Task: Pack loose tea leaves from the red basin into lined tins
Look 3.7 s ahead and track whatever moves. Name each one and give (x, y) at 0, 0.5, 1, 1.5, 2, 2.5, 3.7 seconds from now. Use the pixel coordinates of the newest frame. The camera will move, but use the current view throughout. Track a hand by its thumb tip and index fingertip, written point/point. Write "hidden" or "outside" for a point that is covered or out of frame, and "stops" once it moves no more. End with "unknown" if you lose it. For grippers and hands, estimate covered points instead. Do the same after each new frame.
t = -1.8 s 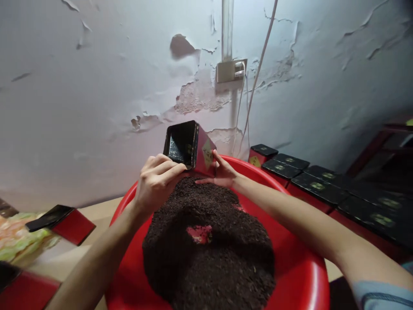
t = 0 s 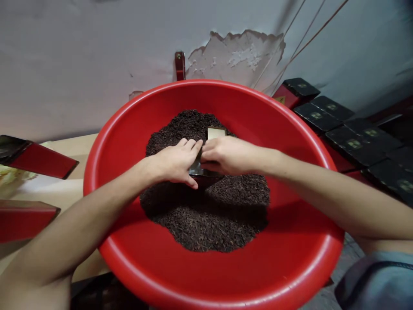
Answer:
translucent plastic liner bag: hidden hidden (204, 153) (215, 143) (204, 150) (205, 153) (203, 175)
left hand: (193, 183)/(204, 145) (201, 179)/(207, 138) (193, 144)/(203, 138) (195, 162)/(205, 161) (199, 133)/(205, 130) (172, 157)/(184, 158) (175, 180)/(186, 161)
right hand: (202, 167)/(206, 170) (198, 167)/(204, 165) (221, 141)/(225, 128) (222, 135)/(219, 132) (223, 161)/(226, 150) (236, 148)/(222, 146) (235, 153)/(222, 135)

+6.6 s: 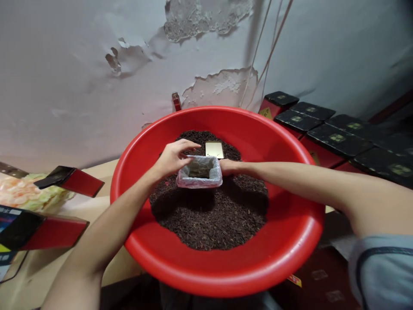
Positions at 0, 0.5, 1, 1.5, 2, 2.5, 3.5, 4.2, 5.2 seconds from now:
left hand: (190, 156)/(199, 148) (183, 179)/(181, 156) (182, 178)/(182, 163) (185, 157)/(190, 139) (211, 179)/(215, 171) (204, 173)/(207, 176) (188, 176)/(169, 156) unknown

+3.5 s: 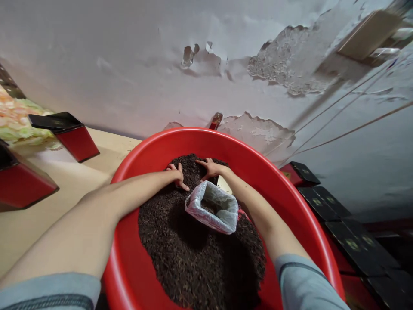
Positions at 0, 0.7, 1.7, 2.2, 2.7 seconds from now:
right hand: (202, 182)/(196, 163) (200, 176)/(194, 165) (224, 184)/(229, 166) (219, 201)/(218, 192) (232, 195)/(217, 189)

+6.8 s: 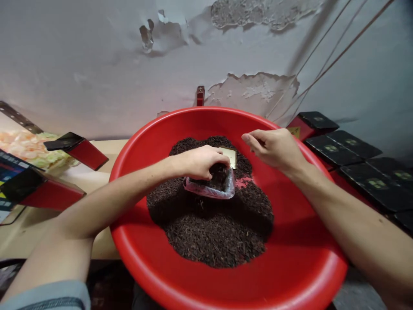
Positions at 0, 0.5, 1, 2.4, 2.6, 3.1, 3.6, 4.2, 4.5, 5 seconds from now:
left hand: (208, 174)/(227, 171) (216, 196)/(215, 191) (166, 229)/(198, 231) (167, 224)/(187, 219) (176, 202)/(198, 190) (203, 167)/(208, 149) (202, 162)/(216, 149) (198, 198)/(205, 186) (205, 182)/(204, 182) (185, 146)/(187, 148)
right hand: (243, 136)/(244, 145) (240, 243)/(223, 244) (228, 243)/(204, 257) (225, 240)/(204, 235) (222, 222)/(210, 208) (211, 173)/(216, 156) (214, 160)/(211, 147) (217, 200)/(207, 186) (211, 190)/(217, 187) (180, 227)/(151, 208)

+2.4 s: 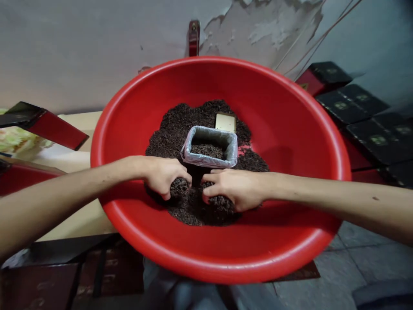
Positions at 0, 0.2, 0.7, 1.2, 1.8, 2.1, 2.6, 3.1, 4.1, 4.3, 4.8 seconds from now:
left hand: (167, 197)/(187, 190) (175, 175)/(198, 160) (202, 133)/(207, 110) (200, 128)/(217, 109) (197, 169)/(204, 156) (205, 151)/(203, 152) (178, 110)/(180, 112) (169, 104)/(173, 108) (175, 108)/(179, 111) (173, 107)/(177, 110) (190, 123)/(195, 125)
right hand: (227, 205)/(206, 203) (228, 190)/(215, 178) (213, 139)/(218, 118) (219, 122)/(213, 106) (218, 169)/(206, 156) (212, 159)/(217, 155) (179, 197)/(147, 184) (158, 180)/(148, 178) (192, 138)/(202, 125) (180, 135)/(190, 123) (213, 135)/(220, 131)

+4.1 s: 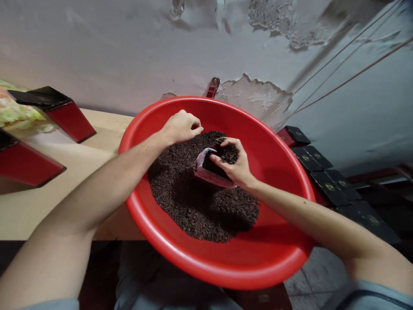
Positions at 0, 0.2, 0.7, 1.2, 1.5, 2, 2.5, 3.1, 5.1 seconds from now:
translucent plastic liner bag: (210, 169) (210, 169) (210, 169) (210, 169) (210, 169) (210, 169) (210, 169) (227, 161) (225, 155)
left hand: (199, 129)/(200, 132) (197, 128)/(198, 131) (209, 143)/(211, 146) (216, 169)/(212, 169) (220, 143)/(215, 145) unknown
right hand: (212, 155)/(221, 147) (204, 150)/(213, 143) (229, 156)/(234, 154) (236, 144)/(235, 142) (262, 139)/(221, 144) (231, 167)/(229, 166) (237, 150)/(238, 153) (254, 144)/(254, 132) (209, 164)/(211, 162)

